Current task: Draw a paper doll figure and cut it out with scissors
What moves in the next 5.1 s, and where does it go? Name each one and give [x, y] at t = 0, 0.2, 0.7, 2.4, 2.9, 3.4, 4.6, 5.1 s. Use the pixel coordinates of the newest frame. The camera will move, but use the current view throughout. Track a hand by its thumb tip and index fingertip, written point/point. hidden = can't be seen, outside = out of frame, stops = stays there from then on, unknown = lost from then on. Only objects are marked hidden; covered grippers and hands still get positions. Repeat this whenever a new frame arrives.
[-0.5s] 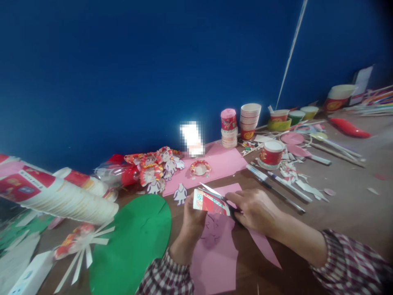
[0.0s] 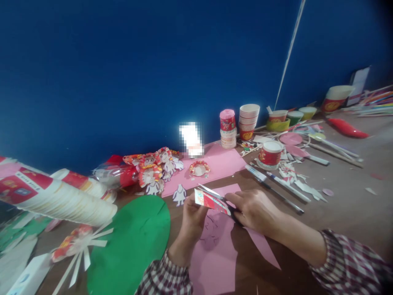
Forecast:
black-handled scissors: [224, 201] [224, 201] [224, 201] [230, 188] [232, 184] [233, 185] [233, 185] [238, 181]
paper cup piece with doll drawing: [211, 202] [210, 203] [211, 204] [207, 193] [208, 188] [218, 195] [218, 194] [218, 205]
left hand: [213, 201]/[210, 202] [213, 202]/[210, 201] [215, 204]/[211, 200] [206, 195]/[204, 196] [205, 193]/[201, 195] [213, 199]/[209, 199] [211, 197]/[214, 193] [215, 203]/[216, 204]
right hand: [232, 207]/[230, 205] [233, 207]/[230, 204] [233, 207]/[230, 205] [236, 196]/[230, 188] [222, 197]/[226, 181] [222, 197]/[222, 181] [224, 195]/[225, 187] [227, 192]/[229, 177]

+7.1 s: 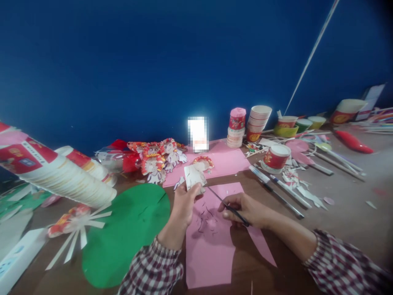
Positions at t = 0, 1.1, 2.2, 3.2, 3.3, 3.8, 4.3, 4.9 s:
paper cup piece with doll drawing: [195, 179] [204, 181] stops
left hand: [202, 182]/[199, 181] [210, 190]/[209, 188] [211, 190]/[209, 188] [212, 190]/[209, 187] [212, 190]/[209, 187] [211, 190]/[208, 187] stops

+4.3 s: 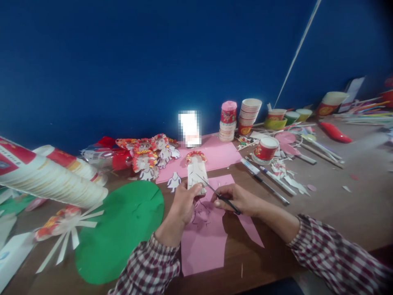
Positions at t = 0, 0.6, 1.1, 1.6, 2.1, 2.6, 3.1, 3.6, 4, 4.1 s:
paper cup piece with doll drawing: [197, 175] [197, 176] [196, 176] [196, 177] [195, 177] [194, 177] [194, 177] [195, 177] [190, 175] [187, 176]
left hand: [203, 183]/[199, 182] [203, 183]/[198, 181] [203, 183]/[199, 181] [203, 183]/[198, 181] [203, 183]/[198, 183] [203, 182]/[199, 184] [203, 183]/[200, 184] [204, 182]/[201, 184] [199, 179]/[194, 177] [197, 178]/[191, 175]

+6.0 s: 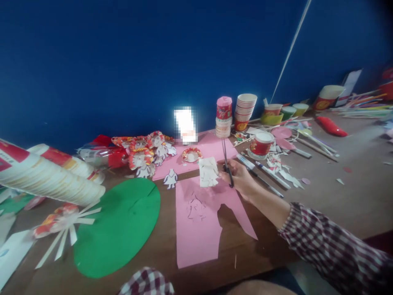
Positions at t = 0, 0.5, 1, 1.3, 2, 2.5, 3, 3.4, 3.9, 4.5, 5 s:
black-handled scissors: [227, 165] [226, 166] [226, 167] [223, 167] [225, 167] [227, 167] [229, 166] [226, 167] [227, 166] [216, 181] [214, 184]
paper cup piece with doll drawing: [208, 172] [209, 171] [208, 171] [212, 173] [213, 175] [215, 173] [216, 174] [213, 175] [214, 175] [183, 169] [182, 169]
right hand: [218, 175]/[218, 164] [219, 174]/[218, 163] [218, 175]/[218, 161] [215, 175]/[217, 163] [217, 175]/[220, 159] [219, 173]/[223, 157] [221, 173]/[224, 158] [217, 176]/[220, 160] [219, 172]/[222, 159] [210, 198]/[208, 175] [207, 192]/[208, 185]

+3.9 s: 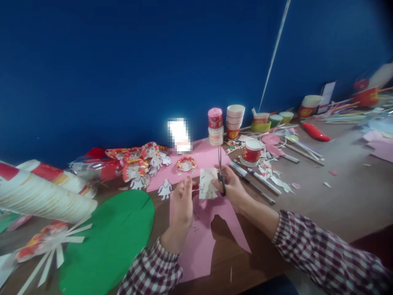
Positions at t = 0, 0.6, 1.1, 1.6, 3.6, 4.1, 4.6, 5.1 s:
black-handled scissors: [220, 175] [210, 190] [208, 193] [205, 197] [204, 196] [206, 192] stops
paper cup piece with doll drawing: [208, 184] [178, 179] [177, 179] hidden hidden [190, 185] stops
left hand: [194, 180]/[198, 181] [185, 181]/[182, 177] [184, 180]/[180, 178] unknown
right hand: [212, 180]/[216, 167] [204, 207]/[203, 184] [202, 201]/[203, 194] [200, 204]/[201, 203] [196, 204]/[202, 205] [200, 197]/[202, 200] stops

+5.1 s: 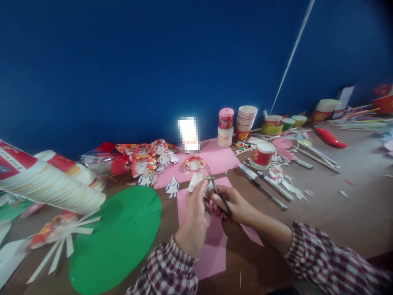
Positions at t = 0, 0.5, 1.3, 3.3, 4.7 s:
right hand: [211, 196]/[213, 200] [212, 196]/[212, 199] [211, 197]/[214, 201] [210, 203]/[217, 206] [210, 205]/[217, 207]

